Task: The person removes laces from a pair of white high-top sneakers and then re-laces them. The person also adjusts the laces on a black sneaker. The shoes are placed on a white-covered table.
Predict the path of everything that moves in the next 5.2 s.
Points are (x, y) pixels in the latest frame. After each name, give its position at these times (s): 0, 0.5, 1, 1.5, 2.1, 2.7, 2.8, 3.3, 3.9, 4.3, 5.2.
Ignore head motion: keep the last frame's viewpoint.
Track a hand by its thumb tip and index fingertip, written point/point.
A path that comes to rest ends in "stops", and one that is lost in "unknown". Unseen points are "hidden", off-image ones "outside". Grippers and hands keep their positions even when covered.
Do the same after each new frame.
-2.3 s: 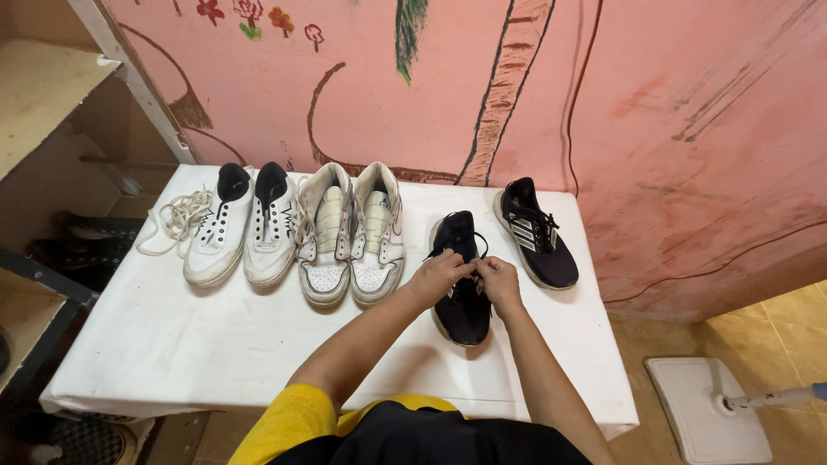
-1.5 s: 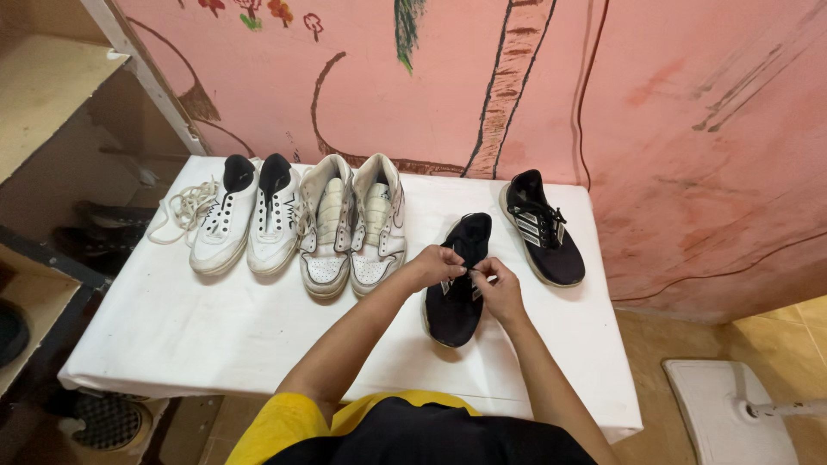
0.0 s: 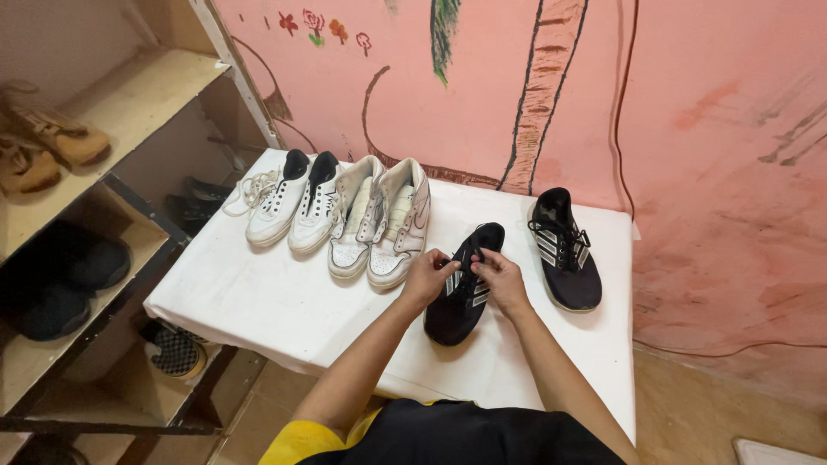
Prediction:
black sneaker with white stripes: (463, 287) (464, 288) (464, 288) (459, 287) (454, 288) (463, 283) (470, 272) (495, 236) (509, 233) (537, 237) (540, 222)
black sneaker with white stripes: (565, 251) (565, 251) (565, 251) (565, 251) (565, 251) (565, 251) (565, 251) (561, 250) (568, 248) (591, 245) (586, 236)
left hand: (459, 264)/(450, 266) (471, 257)/(464, 259) (474, 277)/(467, 262) (468, 267)/(467, 266) (471, 268)/(473, 274) (431, 316)/(425, 299) (440, 305)/(434, 291) (472, 268)/(461, 257) (499, 281)/(479, 266) (521, 281)/(501, 264) (465, 350)/(450, 292)
right hand: (479, 265)/(477, 252) (468, 276)/(469, 269) (478, 263)/(477, 264) (476, 270)/(481, 263) (466, 274)/(469, 272) (464, 323)/(468, 317) (477, 313)/(481, 304) (543, 272)/(547, 266) (583, 287)/(586, 291) (587, 287)/(588, 291) (468, 330)/(487, 301)

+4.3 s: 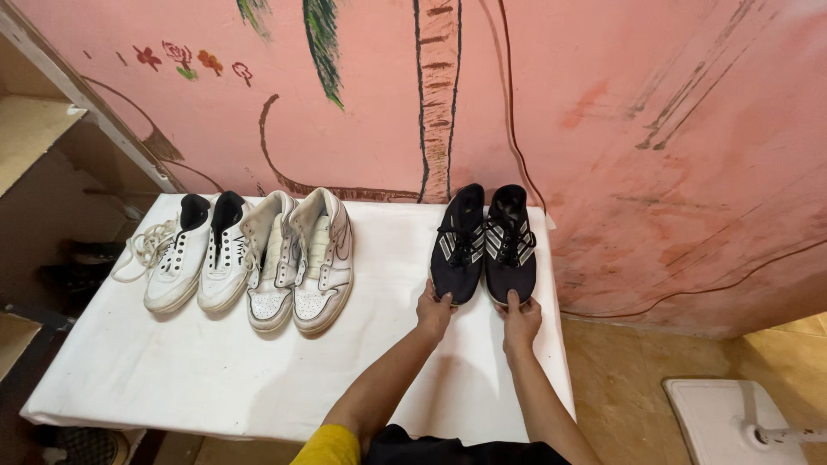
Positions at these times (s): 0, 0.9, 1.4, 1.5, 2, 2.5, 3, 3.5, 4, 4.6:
white high-top sneaker: (323, 261) (323, 261) (323, 261) (323, 261) (323, 261) (323, 261) (323, 261) (316, 250) (329, 277) (317, 290)
left hand: (451, 296)/(429, 281) (403, 386)/(379, 326) (322, 352)/(316, 332) (276, 347)/(255, 324) (237, 347)/(202, 308) (241, 348)/(209, 306) (247, 347)/(214, 308) (248, 347)/(215, 309) (246, 347)/(214, 308) (298, 351)/(288, 315)
right hand: (512, 290)/(515, 293) (405, 360)/(419, 325) (389, 355)/(410, 317) (384, 347)/(416, 315) (380, 330)/(423, 305) (383, 334)/(426, 304) (359, 314)/(373, 309) (303, 297)/(315, 315) (329, 330)/(337, 338) (310, 325)/(335, 295)

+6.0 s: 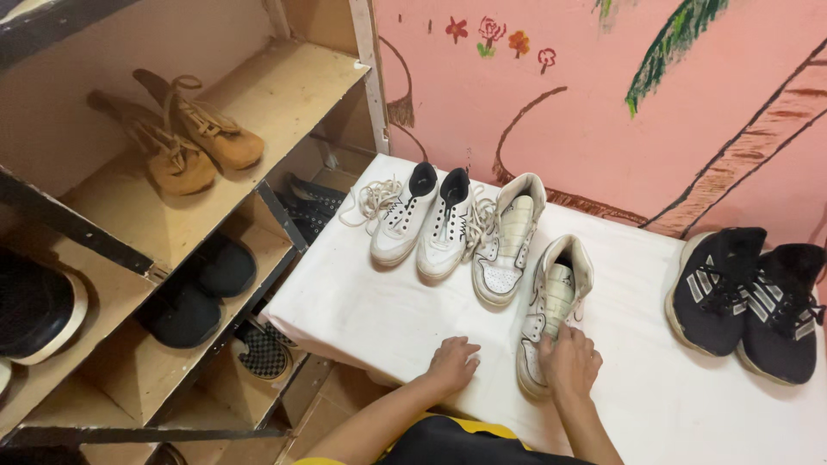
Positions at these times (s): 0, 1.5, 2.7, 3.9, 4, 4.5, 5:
white high-top sneaker: (553, 314) (559, 295) (545, 304) stops
off-white shoelace: (478, 220) (474, 266) (512, 312) (509, 339) (513, 347) (616, 341) (587, 352)
left hand: (477, 361)/(478, 346) (484, 330)/(491, 325) (507, 276)/(513, 281) (550, 270)/(563, 270) (560, 284)/(571, 283) (458, 279)/(466, 282) (535, 312)/(547, 312)
right hand: (543, 336)/(560, 324) (497, 290)/(490, 290) (534, 354)/(541, 328) (556, 345)/(551, 316) (551, 338)/(542, 312) (683, 333)/(674, 337) (607, 327)/(598, 337)

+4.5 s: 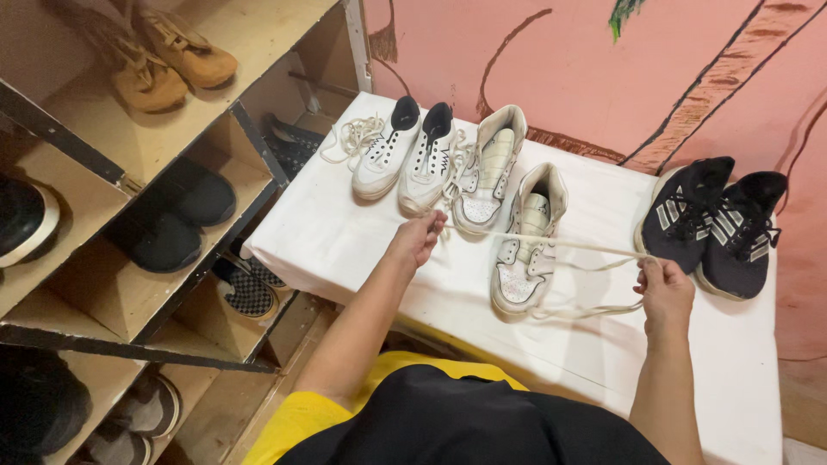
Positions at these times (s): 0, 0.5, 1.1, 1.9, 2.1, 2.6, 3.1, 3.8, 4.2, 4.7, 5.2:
off-white shoelace: (584, 265) (554, 273) (566, 309) (574, 297) (571, 294) (571, 292) (567, 295) (561, 297) (552, 294) stops
left hand: (436, 213)/(444, 217) (508, 239)/(521, 241) (517, 306)/(527, 291) (489, 302)/(472, 257) (483, 314)/(476, 262) (483, 318)/(481, 264) (486, 309)/(482, 278) (515, 301)/(516, 293) (443, 234)/(442, 228) (447, 260)/(448, 251) (462, 273)/(465, 264)
right hand: (648, 258)/(639, 261) (575, 250)/(567, 260) (587, 260)/(587, 265) (568, 292)/(572, 289) (565, 296)/(568, 291) (582, 289)/(587, 287) (577, 292)/(584, 275) (581, 294)/(586, 292) stops

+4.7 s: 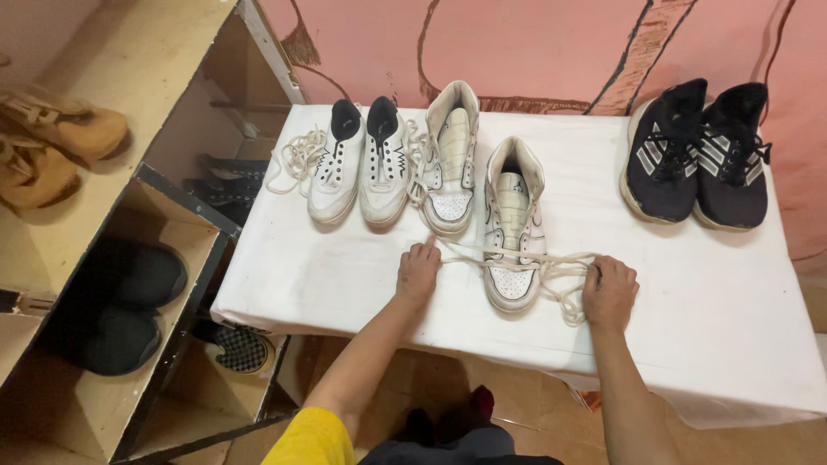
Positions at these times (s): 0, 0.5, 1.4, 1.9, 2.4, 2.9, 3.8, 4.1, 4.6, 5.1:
off-white shoelace: (558, 273) (558, 275) (549, 286) (562, 284) (567, 287) (621, 267) (576, 270) (575, 266) (583, 269) (558, 244)
left hand: (439, 264)/(437, 254) (458, 277)/(458, 266) (461, 277)/(457, 277) (454, 260)/(450, 262) (525, 247)/(520, 249) (490, 248)/(487, 253) (475, 254)/(474, 259) (467, 254)/(464, 254) (512, 247)/(514, 241) (537, 248)/(531, 212)
right hand: (591, 268)/(593, 262) (594, 267)/(596, 262) (563, 282)/(562, 270) (594, 278)/(590, 259) (583, 266)/(562, 237) (639, 230)/(630, 227) (568, 253)/(565, 258) (572, 240)/(570, 246) (548, 254)/(550, 262) (566, 241)/(569, 253)

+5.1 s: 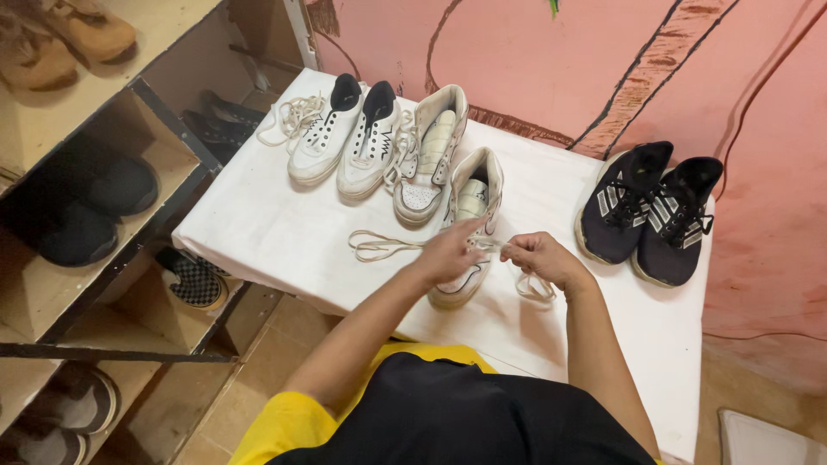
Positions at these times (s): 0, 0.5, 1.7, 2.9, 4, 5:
off-white shoelace: (496, 252) (436, 216) (544, 270) (538, 269) (538, 271) (523, 262)
left hand: (477, 252)/(480, 219) (371, 186)/(375, 189) (434, 260)/(432, 253) (419, 259)/(429, 235) (439, 262)/(432, 227) (441, 256)/(434, 224)
right hand: (503, 250)/(504, 263) (562, 242)/(554, 253) (504, 268)/(506, 256) (493, 264)/(499, 265) (516, 263)/(516, 259) (481, 271)/(483, 267)

